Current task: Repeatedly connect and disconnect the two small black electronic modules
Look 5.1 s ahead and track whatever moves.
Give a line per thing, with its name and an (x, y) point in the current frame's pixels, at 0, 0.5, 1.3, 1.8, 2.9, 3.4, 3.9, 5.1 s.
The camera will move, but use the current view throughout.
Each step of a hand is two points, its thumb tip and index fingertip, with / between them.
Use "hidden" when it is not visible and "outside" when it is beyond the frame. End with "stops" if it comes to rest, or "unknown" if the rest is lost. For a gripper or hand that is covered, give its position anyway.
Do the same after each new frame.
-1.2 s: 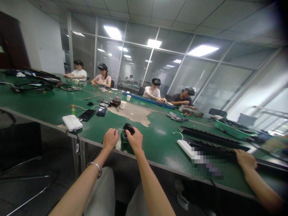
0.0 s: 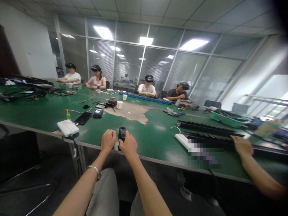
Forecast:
black plastic module casing: (122, 134) (123, 134) (135, 133) (134, 134) (122, 128) (122, 132) (122, 133) (133, 132)
right hand: (121, 139)/(127, 132) (122, 137)/(127, 133) (134, 135)/(140, 131) (134, 138)/(138, 132) (121, 129)/(124, 128) (122, 134)/(125, 132) (121, 136)/(126, 130) (132, 136)/(138, 129)

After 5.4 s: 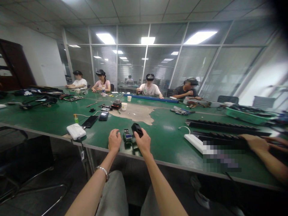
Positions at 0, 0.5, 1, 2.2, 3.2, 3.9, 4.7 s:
black plastic module casing: (137, 130) (126, 132) (127, 136) (136, 132) (130, 129) (125, 135) (128, 136)
right hand: (137, 133)/(140, 128) (126, 134)/(129, 132) (126, 140)/(130, 134) (136, 134)/(141, 129) (130, 132)/(134, 126) (125, 138)/(127, 136) (127, 140)/(131, 132)

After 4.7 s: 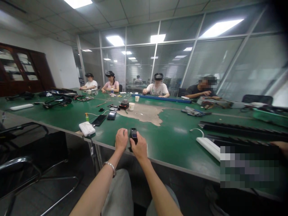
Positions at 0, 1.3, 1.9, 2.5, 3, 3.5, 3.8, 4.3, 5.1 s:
black plastic module casing: (134, 136) (146, 132) (134, 132) (134, 136) (135, 135) (137, 135) (138, 133) (146, 133) (146, 133)
right hand: (132, 139)/(137, 132) (145, 134)/(149, 129) (134, 133)/(135, 129) (133, 139)/(137, 132) (134, 137)/(138, 130) (138, 137)/(141, 131) (139, 137)/(144, 132) (148, 135)/(152, 132) (145, 134)/(149, 129)

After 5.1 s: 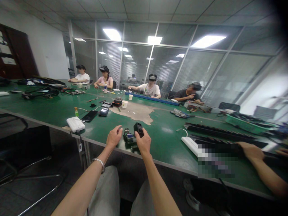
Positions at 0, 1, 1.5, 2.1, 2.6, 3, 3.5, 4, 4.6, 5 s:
black plastic module casing: (139, 130) (129, 134) (131, 129) (141, 134) (141, 135) (133, 129) (128, 130) (129, 134) (128, 132) (139, 130)
right hand: (137, 132)/(141, 127) (127, 137)/(130, 130) (131, 131)/(134, 126) (140, 136)/(145, 130) (140, 139)/(144, 132) (133, 131)/(136, 126) (129, 132)/(131, 126) (127, 138)/(132, 129) (127, 135)/(131, 129) (139, 131)/(144, 127)

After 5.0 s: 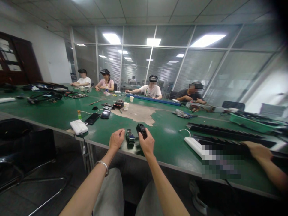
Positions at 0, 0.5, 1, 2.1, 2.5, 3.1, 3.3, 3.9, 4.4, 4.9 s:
black plastic module casing: (141, 131) (147, 138) (146, 138) (128, 136) (128, 136) (142, 135) (142, 137) (136, 129) (129, 135) (130, 134)
right hand: (141, 133)/(146, 128) (146, 139)/(151, 134) (145, 141)/(149, 135) (127, 139)/(130, 131) (128, 139)/(131, 132) (143, 137)/(146, 133) (141, 138)/(146, 133) (137, 131)/(139, 127) (129, 138)/(131, 131) (130, 136)/(132, 129)

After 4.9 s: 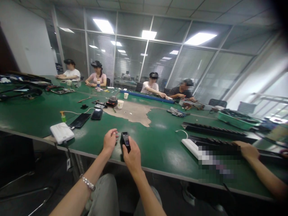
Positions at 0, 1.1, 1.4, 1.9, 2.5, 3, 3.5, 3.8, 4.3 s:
black plastic module casing: (126, 142) (144, 143) (136, 133) (128, 135) (127, 140) (129, 133) (145, 140) (144, 141) (127, 133)
right hand: (126, 146)/(129, 137) (144, 147)/(149, 140) (137, 137)/(140, 130) (129, 139)/(131, 131) (126, 144)/(130, 134) (129, 136)/(132, 129) (145, 142)/(149, 136) (144, 144)/(148, 137) (128, 136)/(130, 129)

